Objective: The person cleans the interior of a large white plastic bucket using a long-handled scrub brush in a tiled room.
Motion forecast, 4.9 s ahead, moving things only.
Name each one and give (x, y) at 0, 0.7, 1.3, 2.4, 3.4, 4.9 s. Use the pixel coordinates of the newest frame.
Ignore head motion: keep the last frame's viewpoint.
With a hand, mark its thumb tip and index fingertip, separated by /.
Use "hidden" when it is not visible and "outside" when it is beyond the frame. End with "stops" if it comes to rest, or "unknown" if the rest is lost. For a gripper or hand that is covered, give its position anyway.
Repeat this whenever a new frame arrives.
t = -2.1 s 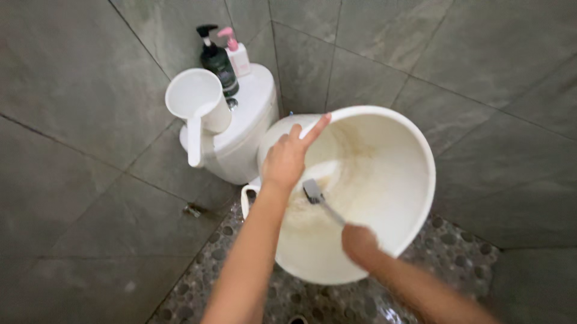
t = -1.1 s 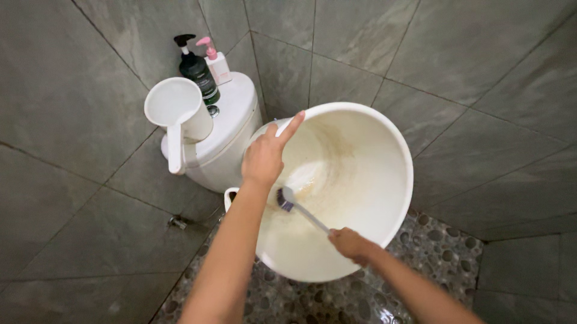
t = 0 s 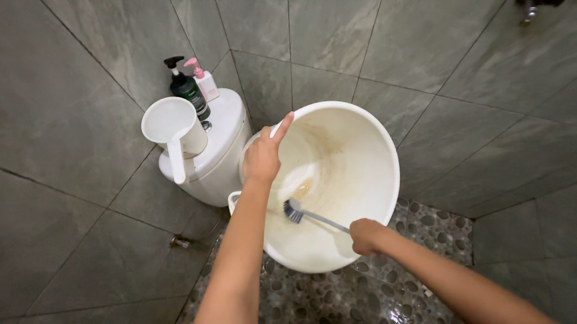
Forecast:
gray long-handled scrub brush: (325, 221) (354, 208) (338, 233) (354, 229) (374, 225) (386, 228)
right hand: (367, 246)/(367, 247) (368, 227)/(380, 236) (377, 262)/(380, 262) (391, 256)/(395, 257) (405, 262)/(415, 258) (418, 258)/(434, 280)

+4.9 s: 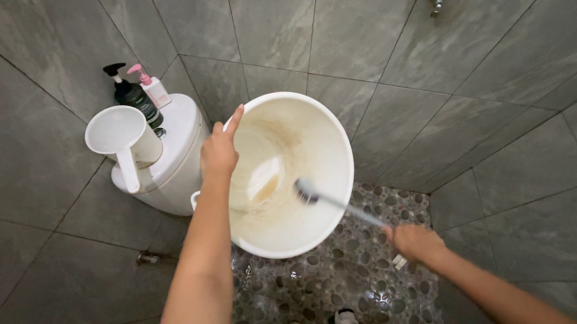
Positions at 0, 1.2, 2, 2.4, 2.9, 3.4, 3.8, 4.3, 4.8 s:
large white plastic bucket: (281, 175) (278, 176) (276, 172) (275, 173) (276, 170) (272, 162) (277, 166) (276, 170) (277, 173)
gray long-handled scrub brush: (350, 210) (314, 213) (313, 205) (315, 205) (296, 185) (282, 181) (279, 194) (296, 188) (295, 187)
left hand: (225, 151)/(240, 107) (222, 155)/(236, 110) (219, 149)/(235, 107) (220, 150)/(236, 107) (219, 147)/(233, 105) (214, 141)/(228, 102) (232, 138)/(248, 100) (234, 143)/(250, 104) (238, 144)/(255, 106)
right hand: (380, 233)/(396, 250) (334, 227)/(346, 237) (335, 230)/(340, 234) (338, 236)/(346, 236) (312, 193)/(311, 191) (298, 185)/(299, 186) (300, 194)/(301, 194) (321, 201)/(316, 184) (313, 206)/(314, 190)

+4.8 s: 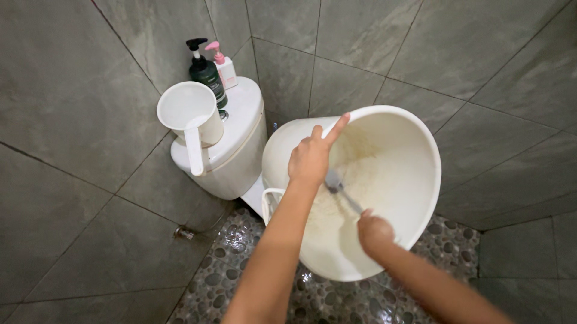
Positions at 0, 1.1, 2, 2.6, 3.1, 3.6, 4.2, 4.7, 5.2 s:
large white plastic bucket: (353, 191) (362, 192) (365, 195) (332, 200) (309, 201) (312, 198) (311, 198) (309, 199) (305, 193)
gray long-handled scrub brush: (352, 202) (349, 200) (360, 206) (358, 212) (332, 226) (298, 230) (309, 224) (332, 204) (329, 202)
left hand: (315, 150)/(346, 115) (302, 160)/(331, 118) (297, 148)/(315, 102) (290, 145)/(325, 115) (287, 141)/(327, 125) (291, 141)/(332, 120) (291, 145)/(330, 121) (290, 154)/(329, 130) (285, 147)/(324, 125)
right hand: (368, 227)/(371, 210) (367, 222)/(361, 202) (381, 220)/(382, 222) (372, 236)/(372, 238) (332, 247)/(333, 257) (304, 264)/(304, 260) (313, 250)/(312, 252) (329, 230)/(330, 229) (326, 223)/(330, 224)

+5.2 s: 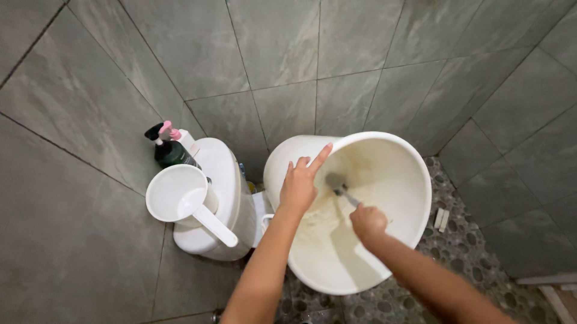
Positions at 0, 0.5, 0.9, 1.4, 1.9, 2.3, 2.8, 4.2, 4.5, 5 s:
gray long-handled scrub brush: (351, 200) (352, 206) (358, 203) (357, 205) (364, 207) (365, 215) (360, 222) (334, 244) (370, 231) (354, 244)
left hand: (304, 182)/(329, 146) (299, 181)/(319, 141) (302, 180)/(327, 141) (308, 174)/(335, 138) (308, 173)/(331, 136) (309, 178)/(332, 139) stops
right hand: (361, 219)/(363, 217) (364, 224)/(367, 224) (372, 225)/(373, 228) (368, 226)/(372, 229) (381, 228)/(388, 234) (378, 238)/(384, 244) (376, 244)/(380, 246) (358, 266)/(362, 266) (388, 251)/(398, 266) (388, 260)/(390, 278)

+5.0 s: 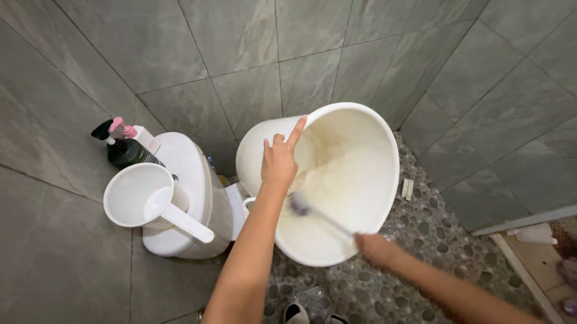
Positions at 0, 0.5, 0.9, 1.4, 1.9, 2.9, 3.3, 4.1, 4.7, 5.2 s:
large white plastic bucket: (321, 183) (324, 183) (326, 181) (328, 184) (327, 181) (318, 170) (319, 169) (318, 174) (318, 178) (311, 179)
gray long-handled scrub brush: (331, 222) (319, 230) (328, 226) (323, 226) (332, 223) (313, 191) (313, 196) (316, 211) (342, 187) (323, 198)
left hand: (282, 158)/(303, 119) (282, 159)/(303, 119) (286, 156)/(305, 118) (290, 156)/(314, 119) (281, 151)/(302, 115) (275, 145)/(295, 107) (283, 141)/(305, 105) (277, 147)/(299, 109) (276, 151)/(297, 112) (265, 156)/(282, 117)
right hand: (364, 232)/(367, 249) (348, 245)/(348, 245) (357, 243)/(358, 248) (361, 240)/(362, 243) (373, 237)/(376, 249) (336, 200)/(337, 202) (335, 206)/(338, 209) (343, 224)/(353, 233) (363, 211)/(364, 214) (341, 219)/(343, 223)

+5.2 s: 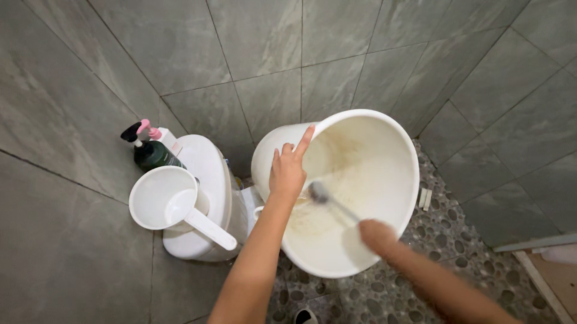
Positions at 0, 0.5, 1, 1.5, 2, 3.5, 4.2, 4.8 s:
large white plastic bucket: (338, 192) (341, 190) (336, 190) (343, 192) (343, 193) (348, 197) (346, 198) (354, 199)
gray long-handled scrub brush: (343, 209) (321, 216) (310, 225) (308, 220) (314, 222) (343, 212) (320, 222) (360, 226)
left hand: (291, 166)/(311, 128) (294, 165)/(314, 128) (285, 164)/(304, 125) (292, 164)/(313, 128) (293, 163)/(313, 129) (297, 172)/(316, 135) (299, 171)/(321, 135) (320, 168)/(346, 133)
right hand: (362, 231)/(364, 235) (336, 232)/(338, 233) (333, 244)/(335, 247) (326, 239)/(327, 245) (343, 238)/(346, 248) (358, 232)/(366, 238) (346, 235)/(350, 246) (390, 244)/(391, 250)

